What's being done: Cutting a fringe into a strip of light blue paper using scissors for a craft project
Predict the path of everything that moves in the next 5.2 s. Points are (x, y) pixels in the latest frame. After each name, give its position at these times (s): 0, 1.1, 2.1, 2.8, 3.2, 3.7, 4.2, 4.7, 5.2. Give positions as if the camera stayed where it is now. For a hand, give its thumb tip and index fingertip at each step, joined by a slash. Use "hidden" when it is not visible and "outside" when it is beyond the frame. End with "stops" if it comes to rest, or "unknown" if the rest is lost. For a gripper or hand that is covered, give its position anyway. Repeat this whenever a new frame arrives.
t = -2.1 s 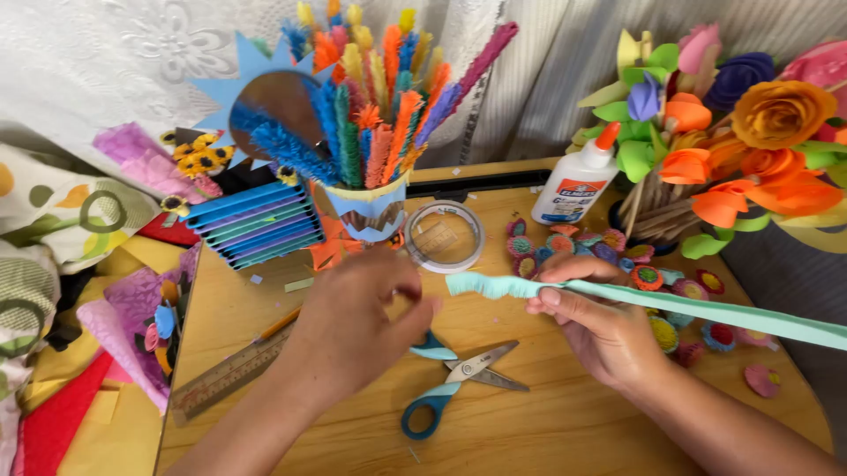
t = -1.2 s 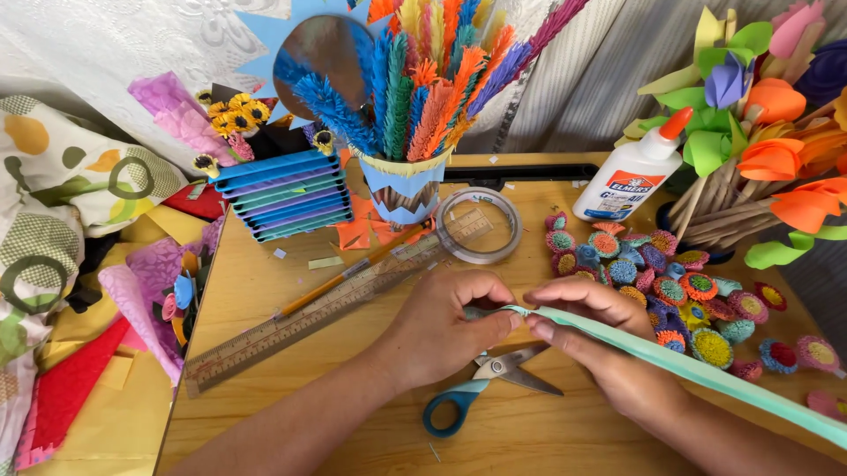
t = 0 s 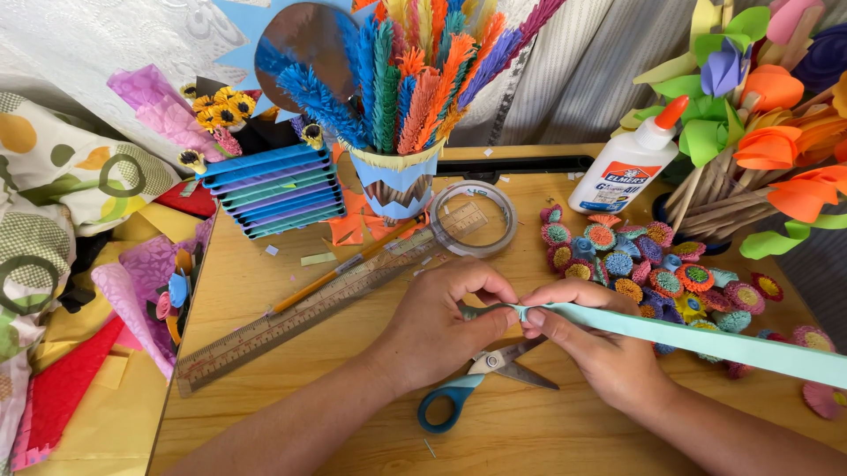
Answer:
light blue paper strip: (659, 332) (663, 304) (665, 303) (665, 300) (664, 298) (679, 295) (686, 292) (717, 276) (713, 282)
blue-handled scissors: (483, 365) (483, 365) (483, 365) (483, 365) (483, 365) (487, 366) (488, 362) (523, 332) (561, 334)
left hand: (515, 314)/(513, 309) (474, 275)/(489, 255) (479, 275)/(487, 246) (477, 276)/(488, 244) (451, 255)/(465, 242) (452, 388)/(454, 384) (438, 382)/(448, 377) (494, 398)/(495, 322) (575, 405)/(548, 359)
right hand: (532, 314)/(524, 309) (566, 290)/(559, 273) (584, 291)/(577, 272) (595, 289)/(583, 269) (581, 291)/(579, 263) (593, 278)/(595, 257) (597, 275)/(601, 253) (648, 252)/(656, 231) (640, 256)/(649, 237)

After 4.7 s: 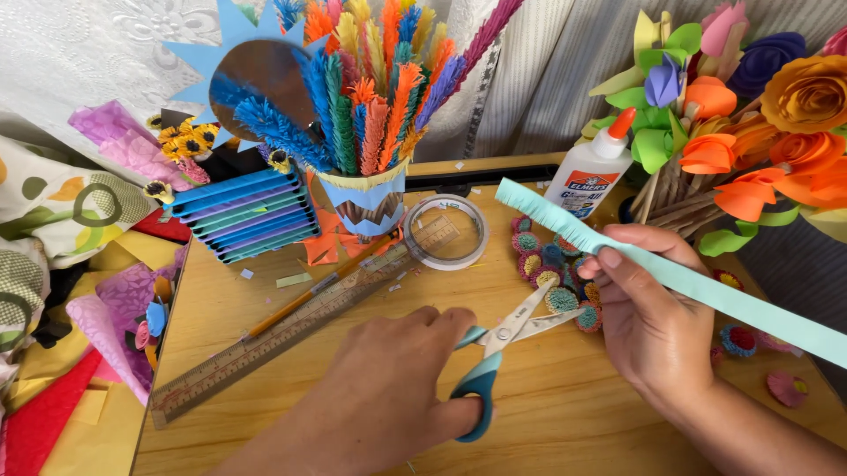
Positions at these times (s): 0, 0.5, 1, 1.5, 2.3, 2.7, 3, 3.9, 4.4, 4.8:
light blue paper strip: (672, 275) (669, 281) (656, 308) (651, 311) (653, 311) (653, 310) (653, 309) (656, 308) (656, 310) (664, 310)
blue-handled scissors: (498, 340) (533, 339) (523, 327) stops
left hand: (470, 408)/(469, 332) (546, 409)/(520, 365) (526, 390)/(515, 351) (519, 390)/(515, 355) (511, 389)/(513, 356) (504, 388)/(509, 359) (500, 386)/(504, 360) (514, 389)/(502, 369) (501, 387)/(503, 363) (521, 391)/(504, 372)
right hand: (608, 256)/(614, 235) (601, 260)/(609, 241) (573, 288)/(580, 267) (565, 296)/(573, 272) (560, 295)/(568, 273) stops

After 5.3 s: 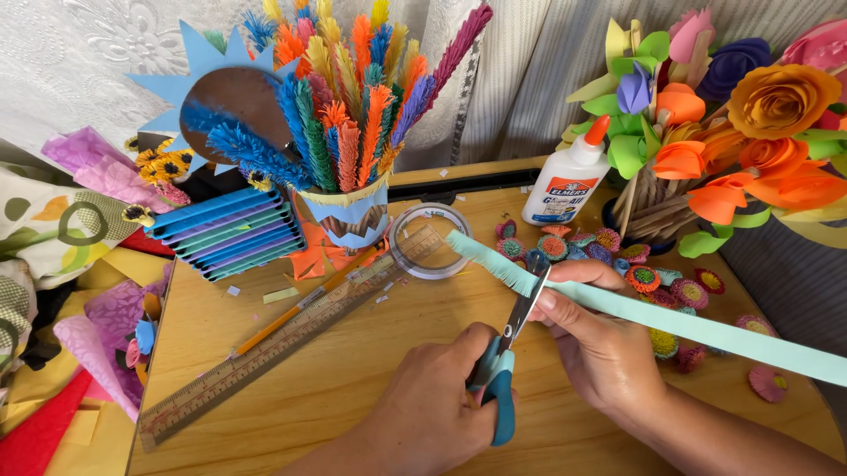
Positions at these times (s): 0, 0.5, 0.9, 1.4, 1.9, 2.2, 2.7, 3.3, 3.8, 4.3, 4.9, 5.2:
left hand: (505, 397)/(486, 379) (503, 398)/(489, 377) (483, 395)/(488, 369) (484, 396)/(487, 368) (483, 398)/(486, 370) (492, 399)/(482, 380) (473, 398)/(475, 377) (480, 396)/(477, 376) (470, 398)/(476, 374) (479, 396)/(485, 367) (477, 396)/(486, 368) (485, 404)/(480, 379)

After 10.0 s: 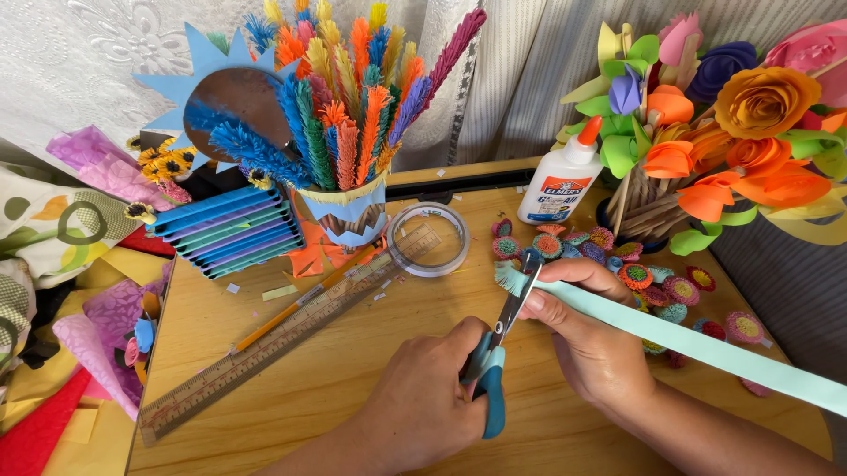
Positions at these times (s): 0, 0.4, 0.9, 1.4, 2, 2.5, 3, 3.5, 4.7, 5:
light blue paper strip: (654, 329) (654, 325) (667, 307) (653, 319) (658, 316) (650, 313) (643, 336) (627, 321) (638, 371) (629, 364)
blue-handled scissors: (496, 335) (496, 333) (472, 356) (456, 395) (446, 375) (444, 398) stops
left hand: (483, 394)/(475, 375) (486, 387)/(473, 373) (432, 384)/(433, 343) (407, 418)/(420, 378) (400, 397)/(403, 383) (436, 347)/(429, 331) (468, 325)/(471, 301) (485, 339)/(474, 275) (524, 435)/(533, 330) (521, 407)/(523, 316)
right hand: (531, 301)/(539, 279) (532, 294)/(542, 273) (549, 260)/(557, 245) (521, 281)/(523, 266) (527, 276)/(530, 262) (512, 303)/(507, 273) (495, 311)/(494, 305) (509, 296)/(506, 285) (494, 328)/(483, 340) (495, 328)/(479, 309)

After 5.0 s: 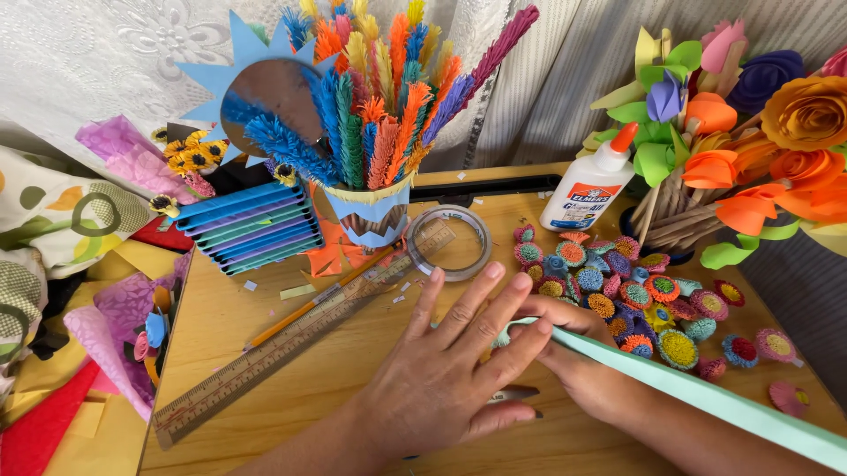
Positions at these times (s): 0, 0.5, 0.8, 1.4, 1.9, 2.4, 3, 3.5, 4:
light blue paper strip: (655, 376) (654, 368) (647, 389) (633, 388) (617, 389) (644, 345) (639, 353) (656, 354) (692, 321)
blue-handled scissors: (503, 395) (503, 395) (503, 395) (503, 395) (503, 395) (503, 395) (503, 395) (503, 395) (459, 402)
left hand: (542, 416)/(547, 322) (498, 343)/(500, 309) (498, 338)/(484, 343) (494, 345)/(489, 344) (496, 348)/(494, 348) (471, 316)/(478, 304) (488, 333)/(483, 307) (481, 333)/(487, 299) (408, 420)/(414, 414)
right hand: (515, 334)/(497, 314) (523, 338)/(509, 303) (516, 352)/(499, 334) (513, 347)/(505, 326) (512, 347)/(505, 337) (537, 307)/(535, 294) (523, 325)/(521, 312) (542, 308)/(529, 290) (552, 282)/(550, 264)

